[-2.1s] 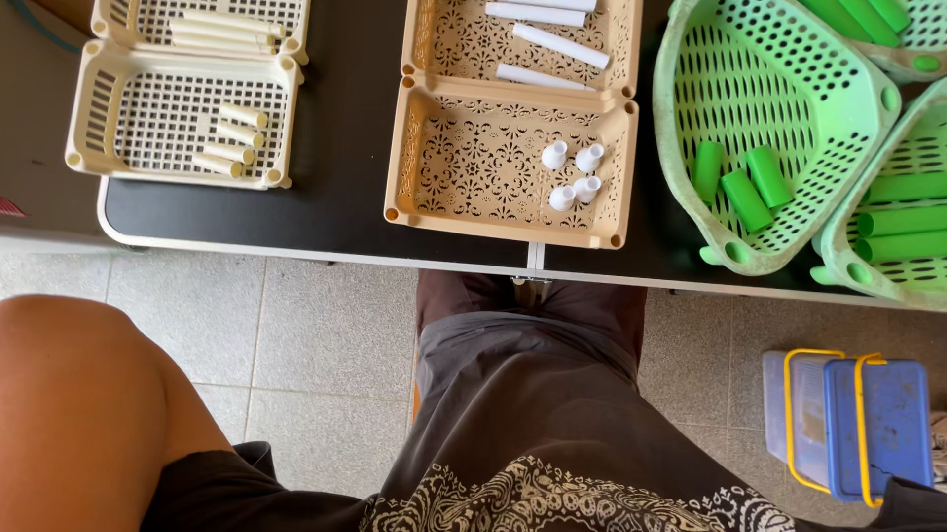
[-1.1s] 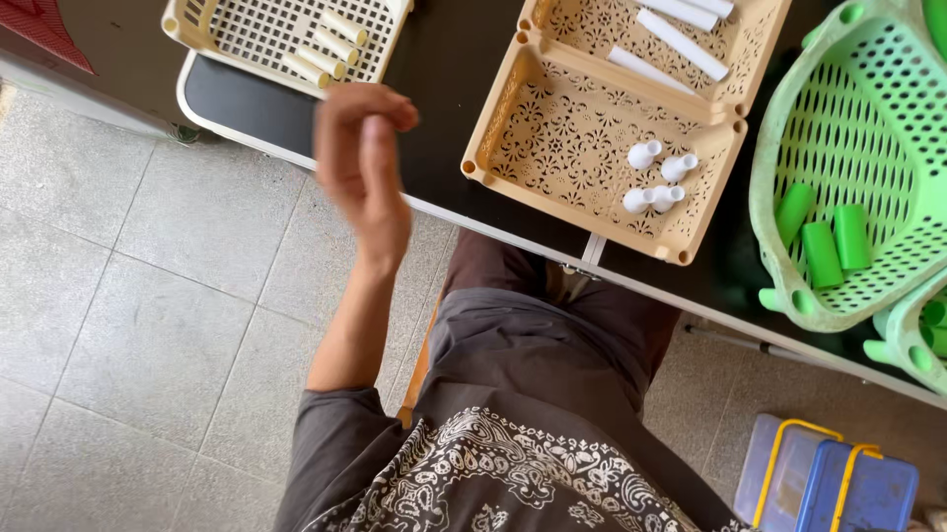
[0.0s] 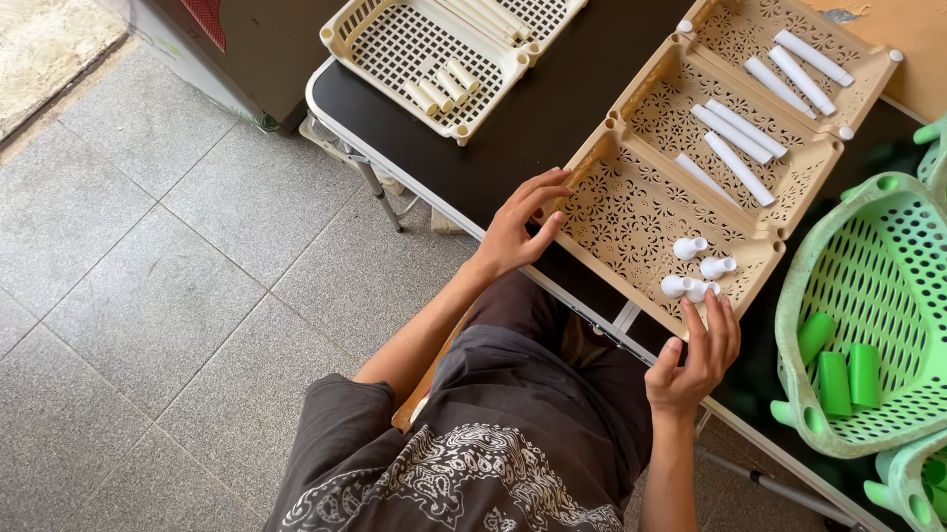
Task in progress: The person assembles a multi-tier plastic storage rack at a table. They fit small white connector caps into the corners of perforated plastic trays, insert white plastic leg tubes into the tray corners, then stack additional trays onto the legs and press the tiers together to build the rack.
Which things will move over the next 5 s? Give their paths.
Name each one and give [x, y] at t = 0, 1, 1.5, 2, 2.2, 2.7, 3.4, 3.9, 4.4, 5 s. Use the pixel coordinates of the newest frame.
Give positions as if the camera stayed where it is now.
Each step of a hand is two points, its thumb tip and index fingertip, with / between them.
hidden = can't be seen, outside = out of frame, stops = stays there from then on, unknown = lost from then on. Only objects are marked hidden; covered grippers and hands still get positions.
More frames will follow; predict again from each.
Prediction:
white connector cap: [701, 291] [701, 291] [701, 291] [701, 291] [701, 291] [701, 291] [701, 291] [700, 299] [705, 300] [751, 395]
left hand: [560, 217]/[569, 193] [567, 227]/[575, 203] [583, 222]/[591, 201] [585, 226]/[596, 208] [585, 228]/[597, 211] [580, 228]/[590, 209] [582, 228]/[588, 203] [580, 224]/[591, 182] [558, 197]/[564, 181] [565, 208]/[555, 210]
right hand: [677, 336]/[685, 298] [684, 339]/[681, 307] [702, 339]/[699, 312] [705, 349]/[706, 320] [707, 351]/[708, 323] [708, 351]/[709, 323] [708, 330]/[725, 316] [704, 314]/[735, 301] [711, 313]/[737, 302] [771, 405]/[791, 399]

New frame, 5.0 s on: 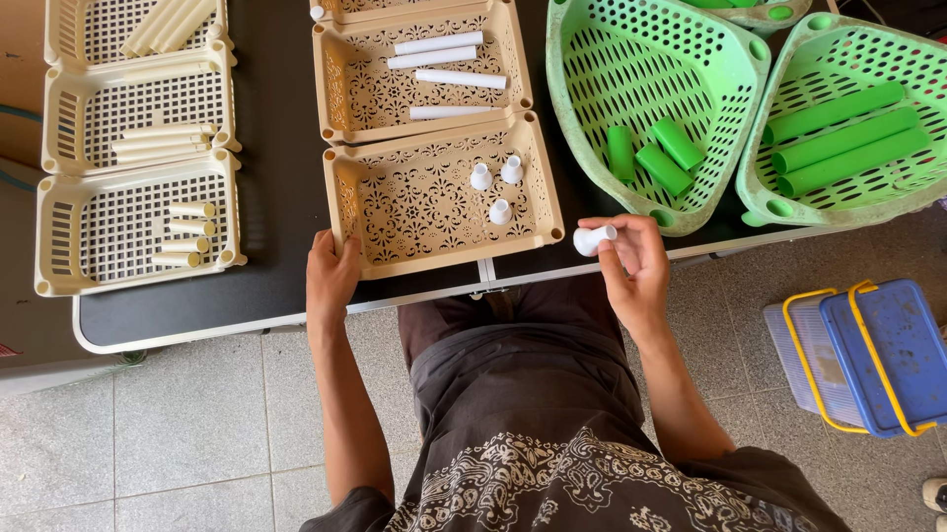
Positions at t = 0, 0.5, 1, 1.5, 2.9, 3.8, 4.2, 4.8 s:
tan floral perforated tray: [441, 194] [418, 198] [421, 184] [429, 189] [420, 217] [426, 165] [424, 127] [425, 103]
white connector cap: [593, 239] [587, 236] [551, 233] [556, 227] hidden hidden [566, 71] hidden
white connector cap: [500, 211] [482, 206] [489, 192] [495, 195] [488, 208] [493, 147] [514, 250] [465, 239]
white connector cap: [481, 176] [458, 171] [456, 156] [465, 159] [450, 180] [456, 122] [441, 71] [447, 31]
white connector cap: [512, 170] [490, 158] [492, 136] [499, 142] [480, 155] [482, 96] [466, 38] hidden
left hand: [353, 233]/[354, 236] [326, 253]/[333, 240] [329, 262]/[324, 237] [339, 264]/[335, 239] [317, 277]/[340, 254] [345, 241]/[348, 217] [334, 208]/[352, 187] [358, 172]/[360, 147]
right hand: [599, 240]/[606, 224] [587, 241]/[591, 221] [554, 239]/[559, 216] [560, 227]/[566, 208] [552, 201]/[566, 161] [483, 154]/[495, 132] [512, 247]/[514, 236] [452, 255]/[457, 240]

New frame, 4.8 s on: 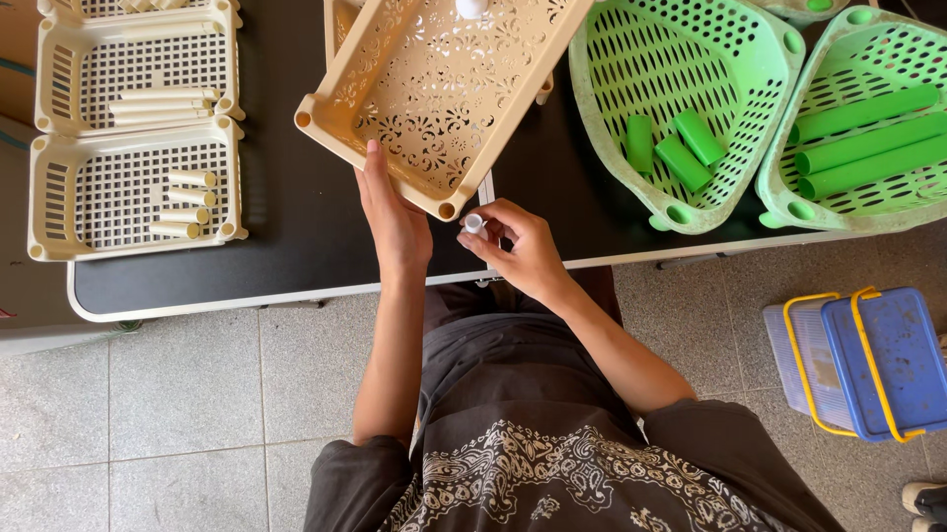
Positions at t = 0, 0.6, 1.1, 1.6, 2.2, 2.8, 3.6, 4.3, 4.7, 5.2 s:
tan floral perforated tray: [444, 81] [445, 86] [442, 94] [442, 98] [457, 166] [429, 163] [462, 176] [372, 127] [388, 128] [393, 135]
white connector cap: [475, 226] [473, 225] [476, 231] hidden hidden hidden hidden [527, 62] hidden hidden
white connector cap: [471, 6] [456, 18] [446, 23] [434, 41] [407, 147] [386, 184] [431, 224] [558, 215] [522, 232] [521, 237]
white connector cap: hidden hidden hidden [444, 5] [380, 115] [347, 176] [384, 204] [299, 163] [312, 170] [320, 181]
left hand: [371, 151]/[373, 125] [391, 162]/[375, 137] [395, 176]/[377, 153] [424, 203]/[392, 185] [363, 228]/[399, 187] [419, 241]/[391, 217] [442, 253]/[419, 229] [324, 212]/[345, 178] [346, 215]/[361, 189] [357, 218]/[366, 192]
right hand: [463, 243]/[469, 228] [463, 235]/[464, 220] [495, 220]/[477, 211] [495, 215]/[495, 197] [604, 190]/[573, 185] [485, 191]/[490, 138] [432, 241]/[422, 212] [555, 221]/[555, 205] [510, 241]/[513, 224] [513, 242]/[512, 228]

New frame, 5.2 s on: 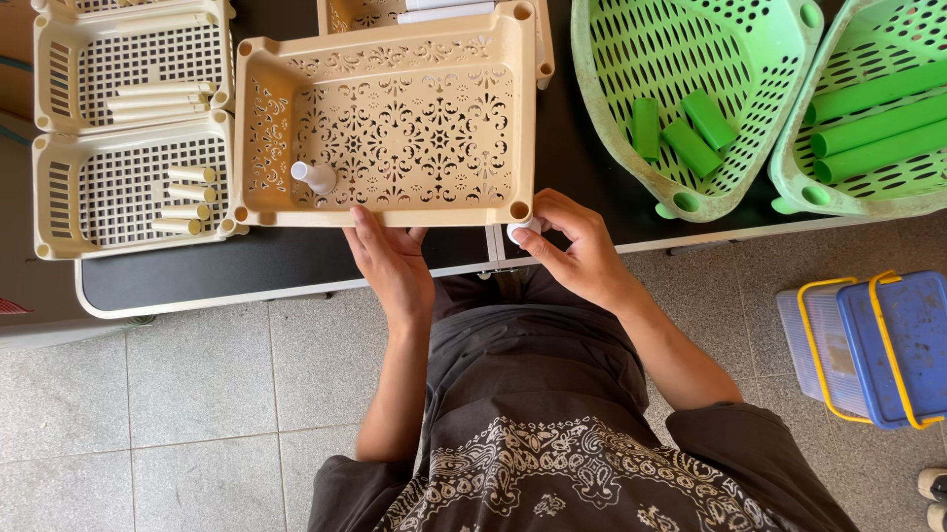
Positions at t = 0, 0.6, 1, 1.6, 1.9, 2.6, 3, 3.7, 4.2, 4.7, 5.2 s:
tan floral perforated tray: [388, 126] [387, 142] [418, 133] [424, 161] [413, 136] [416, 135] [357, 98] [413, 108] [400, 132] [388, 148] [411, 169]
white connector cap: [522, 231] [532, 224] hidden hidden hidden hidden hidden [565, 13] hidden hidden hidden
white connector cap: [314, 176] [319, 194] [352, 197] [385, 253] [397, 231] [400, 250] [432, 260] [431, 247] [425, 272] hidden hidden
left hand: [353, 213]/[362, 185] [385, 227]/[363, 203] [329, 269]/[359, 206] [320, 255]/[344, 231] [330, 249]/[331, 215] [333, 241]/[333, 207] [281, 193]/[306, 158] [337, 210]/[337, 176] [366, 234]/[332, 207] [372, 264]/[327, 240] [318, 278]/[330, 249]
right hand: [514, 235]/[513, 220] [567, 185]/[532, 176] [566, 180]/[557, 150] [560, 144]/[555, 116] [406, 262]/[393, 211] [390, 280]/[381, 248] [408, 287]/[408, 264] [408, 270]/[408, 246] [426, 263]/[408, 267] [420, 290]/[409, 264] [508, 288]/[490, 261]

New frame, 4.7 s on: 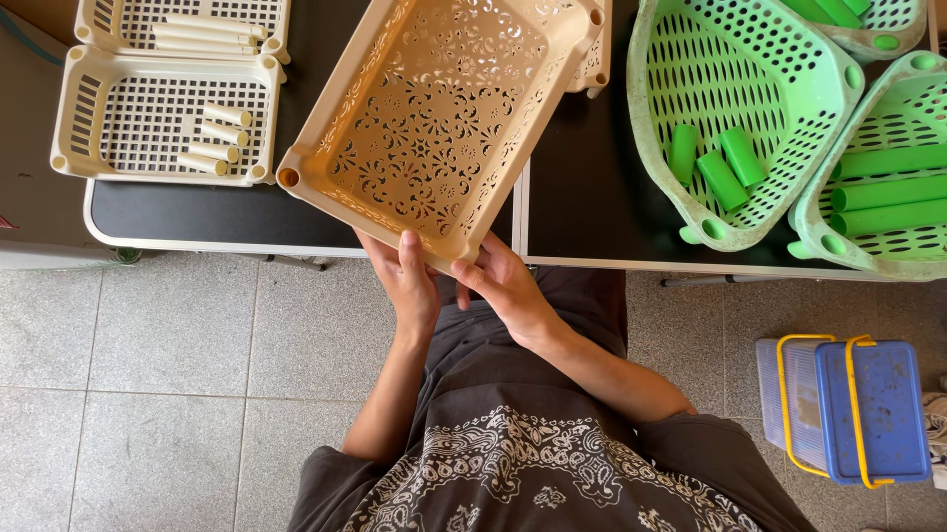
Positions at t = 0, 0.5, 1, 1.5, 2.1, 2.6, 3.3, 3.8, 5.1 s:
tan floral perforated tray: [441, 121] [454, 148] [485, 205] [489, 167] stops
white leg tube: [524, 71] [524, 71] [524, 71] [524, 71] [524, 71] [524, 71] [508, 65] [377, 12] [359, 64]
left hand: [409, 232]/[363, 201] [351, 237]/[361, 212] [354, 225]/[379, 221] [378, 175]/[382, 186] [409, 127]/[382, 79] [398, 132]/[387, 93] [350, 119]/[355, 105] [349, 114]/[356, 103] [344, 117]/[352, 97]
right hand: [458, 264]/[446, 238] [541, 277]/[522, 250] [604, 246]/[627, 190] [595, 203]/[606, 168] [559, 175]/[601, 111] [556, 170]/[586, 120] [495, 74]/[498, 57] outside [385, 38]/[369, 3]

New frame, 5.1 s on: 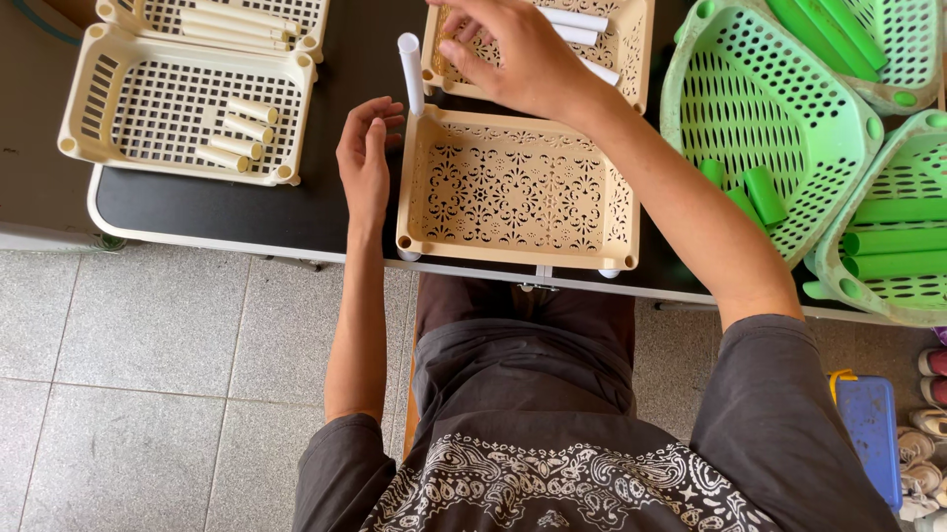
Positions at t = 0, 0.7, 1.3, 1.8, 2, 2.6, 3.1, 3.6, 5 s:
white leg tube: [596, 71] [596, 71] [596, 71] [596, 71] [596, 71] [596, 71] [596, 71] [569, 61] [703, 111]
left hand: [381, 123]/[390, 103] [419, 145]/[412, 103] [419, 145]/[414, 103] [422, 145]/[415, 104] [419, 144]/[414, 107] [420, 146]/[418, 110] [422, 144]/[416, 104] stops
right hand: [443, 51]/[433, 15] [399, 69]/[411, 45] [394, 69]/[420, 56] [372, 87]/[400, 89] [357, 69]/[414, 82] [379, 34]/[407, 84] [379, 55]/[399, 69] [568, 73]/[582, 58] [704, 119]/[704, 100]

